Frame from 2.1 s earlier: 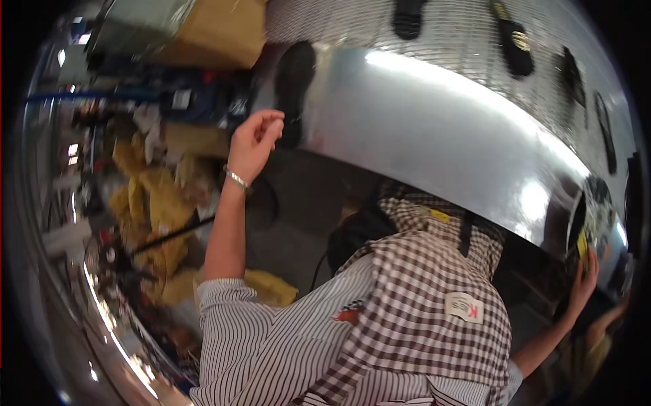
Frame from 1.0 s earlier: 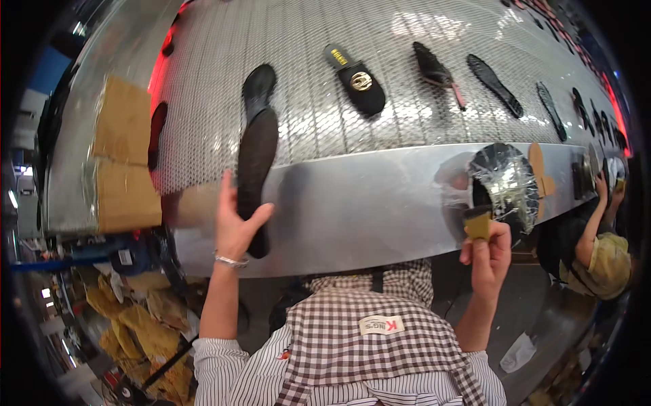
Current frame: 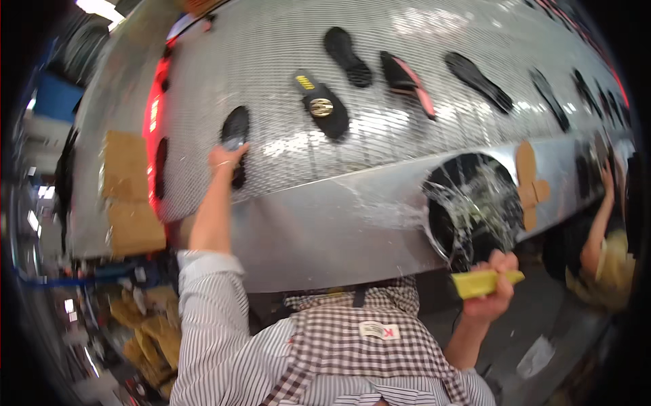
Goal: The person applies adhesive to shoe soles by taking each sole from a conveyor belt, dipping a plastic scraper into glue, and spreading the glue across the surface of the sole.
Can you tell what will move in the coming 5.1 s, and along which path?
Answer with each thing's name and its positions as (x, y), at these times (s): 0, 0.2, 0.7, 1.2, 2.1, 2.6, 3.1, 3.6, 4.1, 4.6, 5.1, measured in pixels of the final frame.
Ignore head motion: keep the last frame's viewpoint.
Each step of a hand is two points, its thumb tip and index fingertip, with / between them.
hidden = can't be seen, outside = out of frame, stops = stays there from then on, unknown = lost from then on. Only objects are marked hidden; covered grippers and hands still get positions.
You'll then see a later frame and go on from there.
yellow plastic scraper: (484, 282) (440, 267) (420, 259) (447, 276) (459, 218) (455, 220) (398, 233) (363, 224) (324, 258) (318, 282) (291, 310)
black shoe sole: (235, 144) (236, 165) (306, 230) (310, 211) (344, 208) (340, 211) (330, 235) (328, 249) (312, 232) (314, 234) (325, 217)
left hand: (247, 149)/(220, 153) (242, 159)/(236, 158) (283, 219)/(315, 215) (290, 200)/(320, 199) (313, 203)/(348, 198) (311, 202)/(343, 194) (301, 232)/(337, 232) (302, 247)/(330, 241) (293, 217)/(321, 217) (295, 216)/(323, 218) (303, 227)/(317, 233)
right hand: (502, 275)/(503, 270) (462, 266)/(449, 254) (433, 256)/(428, 251) (461, 277)/(459, 268) (458, 215)/(460, 211) (455, 215)/(456, 212) (408, 226)/(406, 221) (368, 218)/(366, 214) (323, 252)/(322, 250) (314, 283)/(314, 279) (304, 297)/(308, 292)

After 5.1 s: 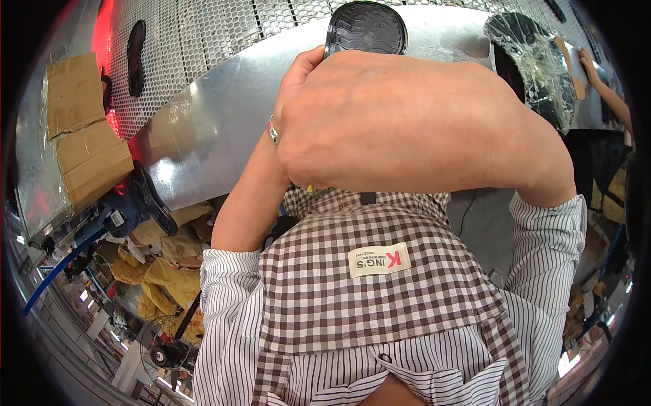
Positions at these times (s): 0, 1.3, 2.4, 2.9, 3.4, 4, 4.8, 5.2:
yellow plastic scraper: (311, 188) (529, 101) (461, 50) (418, 56) (363, 64) (329, 76) (357, 33) (312, 27)
black shoe sole: (365, 36) (316, 31) (299, 93) (310, 84) (304, 52) (314, 42) (264, 83) (290, 93)
left hand: (322, 54)/(351, 55) (315, 58)/outside (333, 144)/(310, 85) (360, 122)/(345, 59) (276, 71)/(336, 44) (334, 83)/(287, 10) (227, 110)/(257, 47) (218, 113)/(309, 70)
right hand: (344, 154)/(356, 140) (530, 93)/(530, 91) (474, 42)/(469, 43) (431, 45)/(426, 45) (372, 51)/(368, 53) (322, 67)/(322, 68) (360, 12)/(357, 7) (311, 7)/(315, 5)

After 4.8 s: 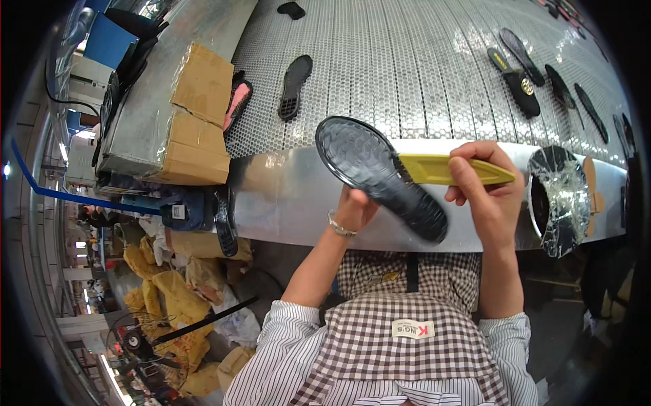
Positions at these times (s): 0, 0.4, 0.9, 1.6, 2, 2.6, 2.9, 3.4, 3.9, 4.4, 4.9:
yellow plastic scraper: (453, 171) (428, 157) (452, 150) (446, 192) (578, 127) (547, 81) (543, 56) (553, 90) (550, 220) (531, 213) (517, 201)
black shoe sole: (379, 178) (391, 191) (398, 197) (414, 176) (443, 82) (456, 90) (464, 87) stops
black shoe sole: (295, 87) (295, 87) (295, 87) (295, 87) (295, 87) (295, 87) (295, 87) (299, 87) (405, 136) (447, 161) (424, 169)
left hand: (359, 184)/(383, 151) (346, 183)/(409, 180) (360, 188)/(413, 192) (377, 150)/(427, 160) (408, 57)/(455, 69) (420, 68)/(442, 74) (380, 72)/(369, 60) (316, 102)/(292, 97) (352, 137)/(392, 141) (392, 152)/(428, 161) (377, 161)/(412, 170)
right hand: (457, 161)/(456, 156) (432, 145)/(433, 143) (450, 145)/(450, 145) (443, 195)/(447, 189) (582, 119)/(581, 120) (537, 82)/(543, 82) (534, 51)/(532, 48) (588, 79)/(563, 86) (556, 218)/(556, 213) (534, 210)/(536, 210) (531, 197)/(527, 196)

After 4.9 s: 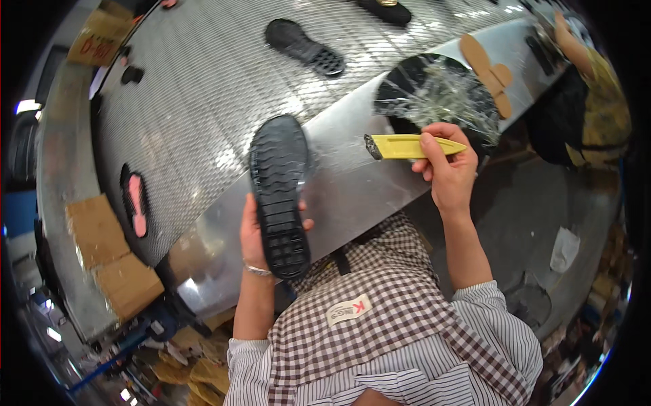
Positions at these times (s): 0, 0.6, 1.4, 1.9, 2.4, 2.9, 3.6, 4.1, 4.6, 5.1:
yellow plastic scraper: (412, 147) (334, 145) (281, 218) (278, 256) (255, 289) (263, 255) (421, 153) (423, 155) (313, 176) (297, 184)
black shoe sole: (280, 195) (291, 219) (268, 200) (266, 205) (268, 179) (276, 268) (231, 199) (227, 209) (237, 231) (244, 226)
left hand: (248, 196)/(285, 180) (257, 215)/(295, 205) (246, 192)/(272, 183) (248, 195)/(272, 186) (251, 206)/(270, 205) (268, 220)/(292, 205) (231, 217)/(208, 181) (246, 227)/(206, 197) (278, 242)/(225, 218) (283, 238)/(220, 217)
right hand: (427, 135)/(423, 134) (342, 134)/(342, 132) (280, 208)/(281, 207) (271, 245)/(274, 243) (263, 287)/(260, 277) (278, 259)/(273, 256) (423, 147)/(425, 141) (427, 143)/(426, 142) (324, 165)/(324, 160) (304, 173)/(302, 170)

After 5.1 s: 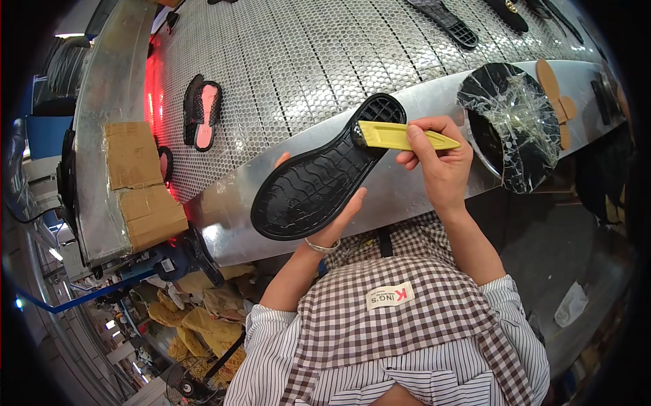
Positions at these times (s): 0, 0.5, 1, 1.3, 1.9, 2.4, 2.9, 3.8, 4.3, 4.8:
yellow plastic scraper: (405, 137) (376, 142) (353, 160) (337, 175) (339, 163) (339, 166) (345, 159) (370, 142) (375, 156) (404, 167)
black shoe sole: (325, 171) (325, 157) (328, 140) (326, 138) (336, 159) (328, 154) (329, 155) (237, 223) (222, 228) (211, 215)
left hand: (357, 194)/(300, 156) (367, 171)/(325, 147) (371, 157)/(353, 139) (361, 158)/(361, 146) (389, 169)/(380, 151) (339, 164)/(358, 170) (365, 172)/(317, 148) (236, 239)/(247, 200) (233, 245)/(209, 241) (229, 212)/(209, 202)
right hand: (416, 128)/(411, 126) (386, 133)/(382, 132) (359, 152)/(356, 152) (343, 164)/(343, 165) (333, 161)/(334, 158) (340, 152)/(341, 152) (352, 166)/(351, 159) (381, 133)/(380, 128) (381, 148)/(381, 145) (409, 160)/(408, 157)

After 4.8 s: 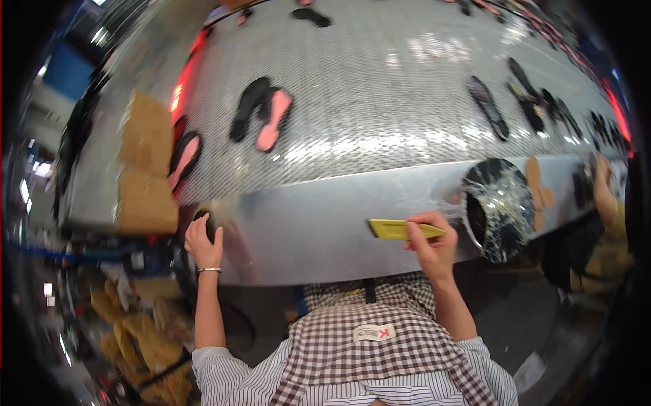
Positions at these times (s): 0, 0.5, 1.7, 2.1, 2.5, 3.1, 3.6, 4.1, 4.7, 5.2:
yellow plastic scraper: (404, 229) (422, 230) (484, 221) (482, 221) (462, 215) (431, 193) (390, 212) (373, 254) (340, 279) (414, 207)
black shoe sole: (204, 227) hidden (199, 259) stops
black shoe sole: (249, 107) (255, 107) (392, 186) (413, 191) (391, 204) (387, 226) (370, 223) (355, 209) (383, 197) (362, 225)
left hand: (219, 231)/(204, 214) (237, 139)/(230, 128) (308, 181)/(346, 180) (326, 186)/(360, 180) (323, 204)/(358, 203) (333, 228)/(364, 222) (338, 208)/(369, 210) (334, 190)/(368, 189) (338, 207)/(365, 212) (336, 201)/(370, 207)
right hand: (409, 224)/(409, 222) (421, 228)/(419, 224) (489, 218)/(491, 217) (485, 218)/(487, 217) (475, 207)/(473, 207) (441, 186)/(438, 186) (396, 204)/(394, 205) (377, 246)/(376, 245) (352, 274)/(361, 261) (407, 221)/(407, 209)

